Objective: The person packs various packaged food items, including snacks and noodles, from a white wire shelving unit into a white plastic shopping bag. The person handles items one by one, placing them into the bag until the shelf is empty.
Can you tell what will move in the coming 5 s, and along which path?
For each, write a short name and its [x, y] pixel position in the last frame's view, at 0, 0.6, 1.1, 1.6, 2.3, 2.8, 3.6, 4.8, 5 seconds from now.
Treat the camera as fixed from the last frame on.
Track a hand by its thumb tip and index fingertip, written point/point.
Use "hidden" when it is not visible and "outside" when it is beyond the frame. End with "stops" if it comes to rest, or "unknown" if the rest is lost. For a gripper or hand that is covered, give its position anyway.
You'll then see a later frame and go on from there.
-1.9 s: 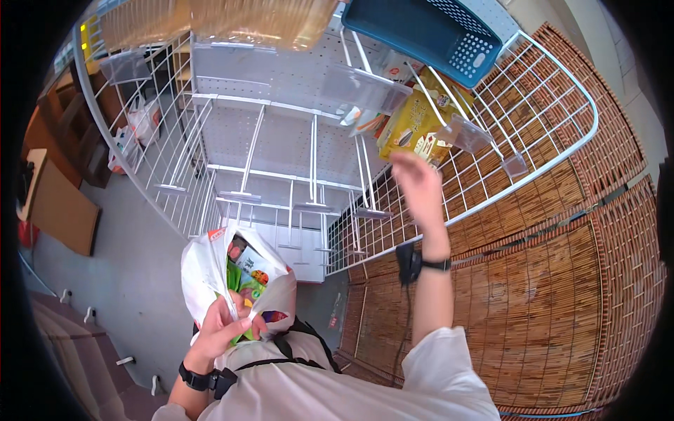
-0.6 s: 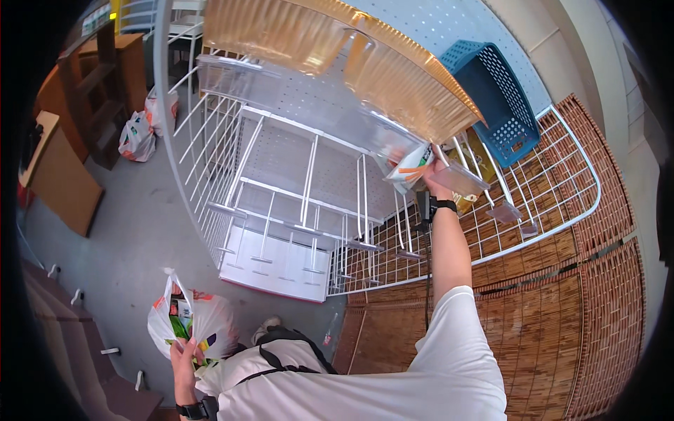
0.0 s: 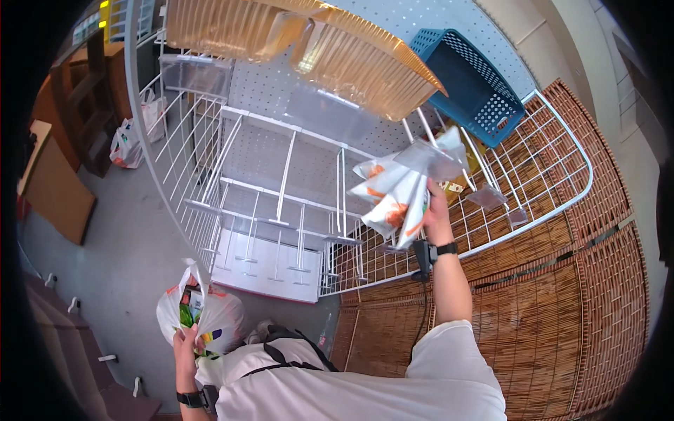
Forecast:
white plastic shopping bag: [200, 314] [184, 326] [137, 337] [136, 347] [198, 332] [224, 314] [223, 311] [228, 314] [227, 314]
bunch of white and orange snack packets: [409, 189] [322, 334] [196, 348] [182, 353] [253, 347] [265, 356] [225, 309] [220, 309] [213, 308]
left hand: [192, 326]/[192, 334] [192, 355]/[191, 343] [164, 373]/[155, 365] [174, 377]/[164, 373] [220, 342]/[224, 349] [237, 314]/[239, 319] [208, 322]/[212, 319] [225, 322]/[221, 315] [226, 323]/[224, 319]
right hand: [427, 179]/[415, 173] [342, 326]/[346, 304] [211, 347]/[212, 329] [185, 361]/[179, 346] [271, 353]/[274, 343] [288, 366]/[290, 358] [235, 309]/[237, 308] [243, 322]/[241, 309] [229, 307]/[225, 290]

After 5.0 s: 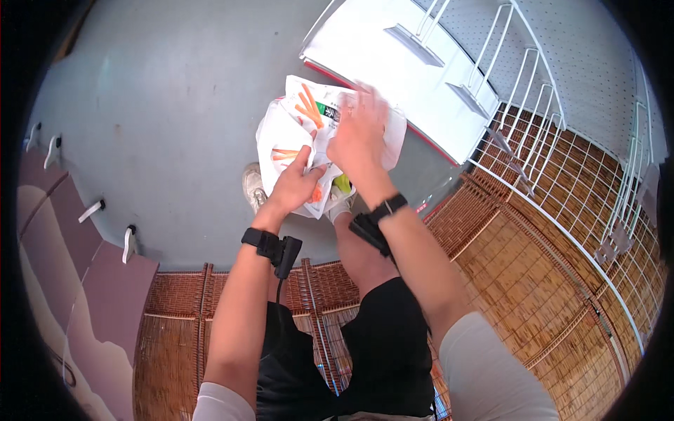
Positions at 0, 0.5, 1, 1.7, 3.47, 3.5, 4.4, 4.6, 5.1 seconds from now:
white plastic shopping bag: [329, 149] [329, 149] [334, 168] [345, 181] hidden hidden hidden hidden hidden
bunch of white and orange snack packets: [305, 139] [324, 161] [317, 152] [322, 170] hidden hidden hidden hidden hidden
left hand: [322, 172]/[315, 156] [290, 184]/[297, 163] [311, 163]/[315, 158] [281, 216]/[280, 226] unknown
right hand: [340, 134]/[345, 94] [313, 173]/[295, 154] [369, 158]/[371, 138] [443, 214]/[442, 214] unknown

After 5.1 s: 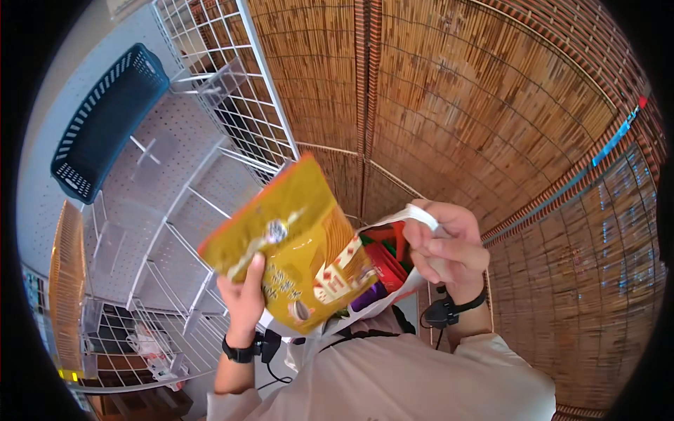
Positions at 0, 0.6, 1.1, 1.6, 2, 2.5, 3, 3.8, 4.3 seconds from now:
white plastic shopping bag: [379, 276] [318, 379] outside outside outside outside outside [131, 369] [148, 352]
bunch of white and orange snack packets: hidden hidden outside outside outside outside outside [127, 366] [146, 347]
bunch of yellow snack packets: [295, 247] [315, 381] outside outside outside outside outside [120, 363] [146, 353]
left hand: [256, 257]/[254, 242] [303, 341]/[310, 331] [368, 390]/[372, 378] [426, 409]/[430, 400] outside outside outside [130, 368]/[137, 367] [154, 358]/[160, 362]
right hand: [437, 242]/[424, 242] [368, 411]/[361, 401] outside outside outside outside [158, 392]/[157, 389] [139, 377]/[141, 372] [134, 342]/[138, 346]

